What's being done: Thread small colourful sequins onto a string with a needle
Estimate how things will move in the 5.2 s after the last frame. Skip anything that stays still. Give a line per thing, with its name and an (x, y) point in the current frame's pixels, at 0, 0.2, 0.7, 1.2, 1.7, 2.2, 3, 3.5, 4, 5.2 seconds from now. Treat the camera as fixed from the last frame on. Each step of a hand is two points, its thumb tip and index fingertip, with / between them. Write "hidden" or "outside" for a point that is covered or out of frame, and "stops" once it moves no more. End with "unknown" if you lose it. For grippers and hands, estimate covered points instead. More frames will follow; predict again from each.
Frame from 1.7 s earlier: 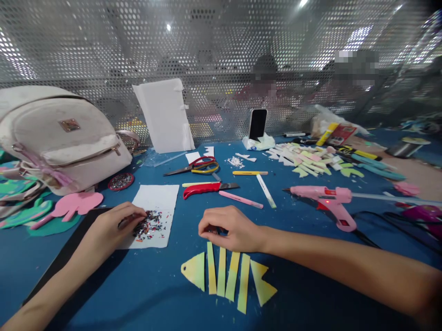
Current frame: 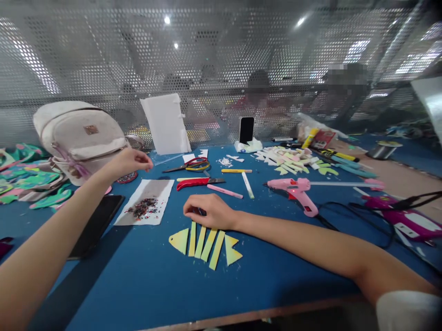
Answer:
left hand: (154, 163)/(153, 166) (168, 161)/(164, 163) (176, 206)/(177, 209) (176, 206)/(176, 209) (177, 206)/(178, 209) (177, 206)/(178, 209) (177, 207)/(177, 201) stops
right hand: (187, 215)/(186, 217) (188, 208)/(188, 210) (191, 195)/(193, 197) (191, 196)/(192, 198) (192, 196)/(193, 198) (191, 199)/(191, 200) (194, 198)/(195, 201) (193, 199)/(195, 201) (193, 200)/(194, 203) (188, 202)/(193, 202)

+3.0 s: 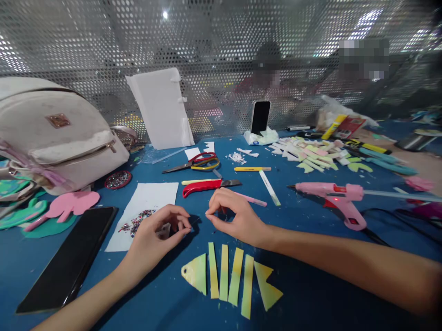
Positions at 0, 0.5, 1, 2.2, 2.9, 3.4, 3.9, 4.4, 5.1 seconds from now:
left hand: (188, 226)/(187, 219) (188, 228)/(187, 222) (187, 225)/(188, 221) (188, 226)/(190, 224) (185, 227)/(187, 222) (172, 216)/(175, 216) (159, 208)/(157, 210) (159, 209)/(161, 215) (168, 209)/(168, 213)

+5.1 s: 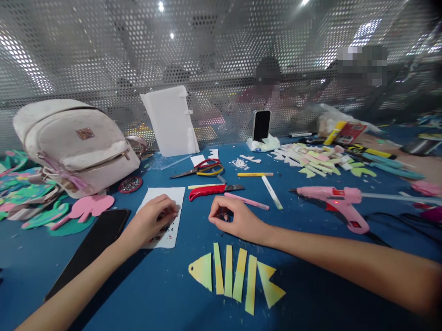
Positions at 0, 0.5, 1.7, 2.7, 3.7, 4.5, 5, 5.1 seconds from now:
thin needle with clear string: (209, 220) (211, 220) (209, 227) stops
left hand: (176, 212)/(176, 216) (196, 233)/(194, 237) (197, 238)/(196, 229) stops
right hand: (212, 218)/(214, 221) (215, 219)/(218, 222) (215, 223)/(215, 229) stops

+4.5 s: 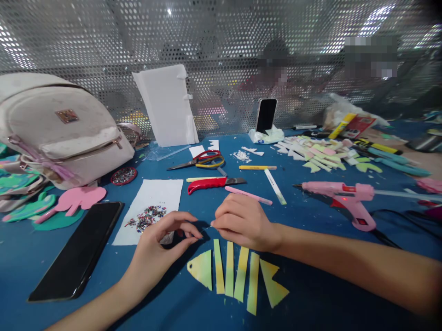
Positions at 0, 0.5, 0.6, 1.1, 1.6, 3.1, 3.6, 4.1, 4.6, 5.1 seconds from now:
thin needle with clear string: (209, 226) (209, 226) (209, 226) (209, 225) (210, 227) (211, 236) (211, 235) (209, 236) (209, 235) (208, 244)
left hand: (193, 233)/(195, 222) (194, 233)/(196, 224) (194, 233)/(195, 223) (193, 233)/(194, 223) (192, 234)/(195, 223) (192, 233)/(198, 238) (193, 233)/(198, 237) (196, 235)/(202, 234) (203, 239)/(203, 248) (202, 240)/(203, 250)
right hand: (215, 224)/(215, 228) (215, 222)/(215, 227) (216, 222)/(216, 227) (216, 223)/(216, 227) (215, 224)/(216, 228) (216, 232)/(216, 237) (216, 230)/(217, 237) (214, 231)/(215, 237) (213, 231)/(215, 236) (209, 247)/(210, 241)

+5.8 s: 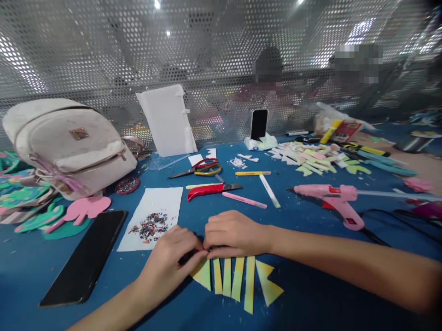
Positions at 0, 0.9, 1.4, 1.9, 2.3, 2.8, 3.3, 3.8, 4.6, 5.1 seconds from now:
left hand: (205, 247)/(202, 256) (199, 267)/(213, 273) (154, 209)/(158, 210) (148, 213)/(145, 216) (148, 216)/(147, 219) (149, 216)/(146, 218) (147, 216)/(146, 218) (149, 217)/(148, 220) stops
right hand: (207, 258)/(209, 249) (209, 238)/(205, 242) stops

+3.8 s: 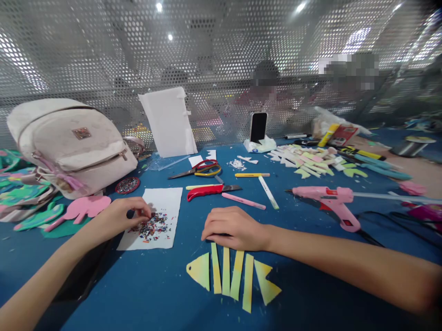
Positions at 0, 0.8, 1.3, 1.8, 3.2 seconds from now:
left hand: (149, 217)/(148, 220) (150, 216)/(149, 219) (151, 215)/(150, 219) (152, 216)/(151, 220) (154, 210)/(152, 211)

